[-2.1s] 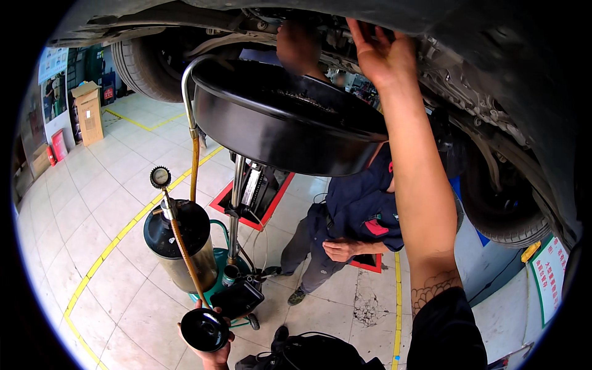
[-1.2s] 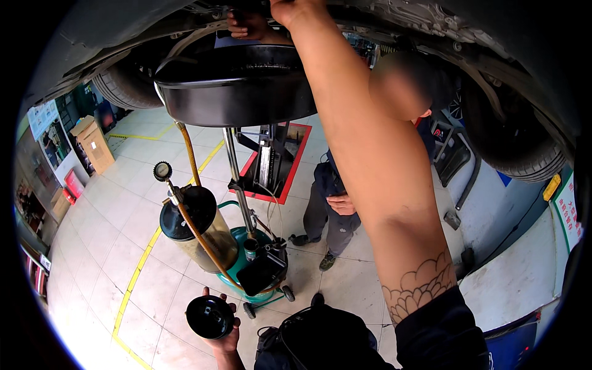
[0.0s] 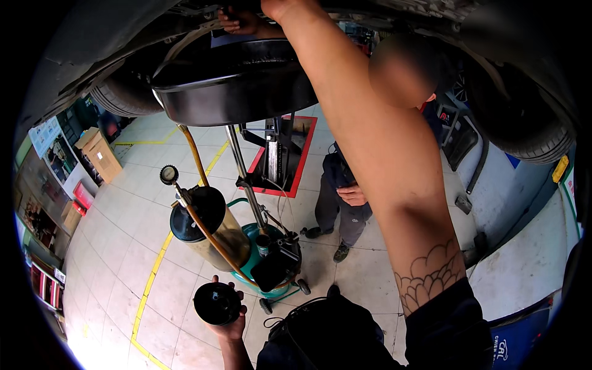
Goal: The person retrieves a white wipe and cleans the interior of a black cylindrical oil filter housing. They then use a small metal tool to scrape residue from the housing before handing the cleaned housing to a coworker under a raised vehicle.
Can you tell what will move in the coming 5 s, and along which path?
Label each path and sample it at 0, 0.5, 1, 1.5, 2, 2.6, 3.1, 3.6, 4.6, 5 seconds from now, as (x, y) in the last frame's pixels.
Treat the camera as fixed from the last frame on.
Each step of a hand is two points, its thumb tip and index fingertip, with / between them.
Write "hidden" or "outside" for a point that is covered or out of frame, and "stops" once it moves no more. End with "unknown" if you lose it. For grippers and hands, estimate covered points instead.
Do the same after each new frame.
black cylindrical oil filter housing: (217, 303) (220, 297) (223, 295) (226, 299) (227, 299) (229, 299) (231, 302) (234, 299) (288, 212) (291, 93)
left hand: (195, 300)/(214, 277) (196, 294)/(217, 271) (199, 292)/(220, 269) (202, 298)/(223, 275) (206, 301)/(221, 278) (208, 302)/(221, 277) (210, 305)/(223, 280) (208, 300)/(227, 276) (240, 252)/(258, 189) (303, 129)/(227, 91)
right hand: outside outside outside outside outside outside outside outside (306, 271)/(334, 200) (331, 134)/(340, 67)

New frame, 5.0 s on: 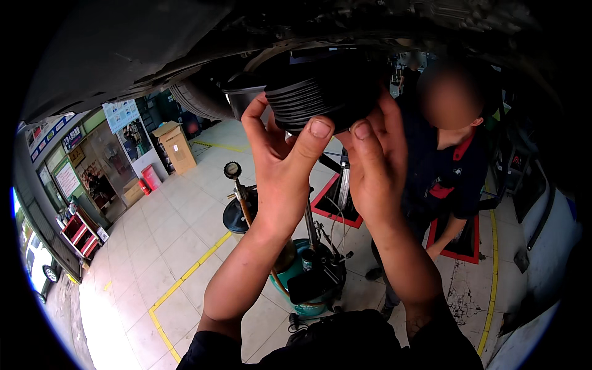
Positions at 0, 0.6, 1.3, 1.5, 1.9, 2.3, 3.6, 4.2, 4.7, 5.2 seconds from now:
black cylindrical oil filter housing: (320, 95) (303, 184) (279, 266) (279, 280) (303, 322) outside (128, 339) (130, 305) (128, 282) (134, 289)
left hand: (321, 122)/(273, 93) (289, 222)/(240, 153) (273, 266)/(291, 248) (273, 276)/(288, 255) (273, 358)/(253, 297) outside/(219, 354) (123, 353)/(127, 334) (114, 310)/(135, 298) (112, 279)/(133, 272) (125, 275)/(144, 277)
right hand: (349, 131)/(372, 76) (304, 227)/(342, 157) (262, 301)/(307, 235) (265, 312)/(302, 255) (321, 334)/(316, 298) (282, 359)/(255, 363) (133, 358)/(126, 327) (151, 289)/(141, 294) (110, 289)/(118, 278) (120, 300)/(118, 286)

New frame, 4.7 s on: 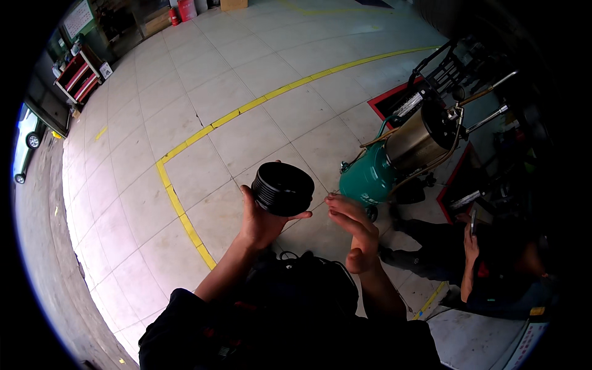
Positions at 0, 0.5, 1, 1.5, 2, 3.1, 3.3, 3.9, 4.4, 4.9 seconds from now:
black cylindrical oil filter housing: (282, 189) (308, 207) (310, 218) (305, 216) (293, 232) (269, 178) (280, 187) (269, 183) (278, 194) (286, 210)
left hand: (237, 183)/(284, 167) (286, 180)/(315, 180) (306, 192)/(325, 191) (297, 193)/(321, 191) (286, 198)/(313, 207) (234, 164)/(277, 159) (252, 165)/(290, 172) (241, 160)/(280, 166) (260, 162)/(290, 175) (273, 174)/(297, 184)
right hand: (362, 249)/(327, 207) (298, 237)/(293, 211) (307, 233)/(310, 197) (304, 228)/(306, 192) (297, 222)/(287, 204) (268, 233)/(264, 197) (262, 229)/(260, 196) (261, 226)/(257, 195) (256, 228)/(257, 194) (263, 232)/(266, 200)

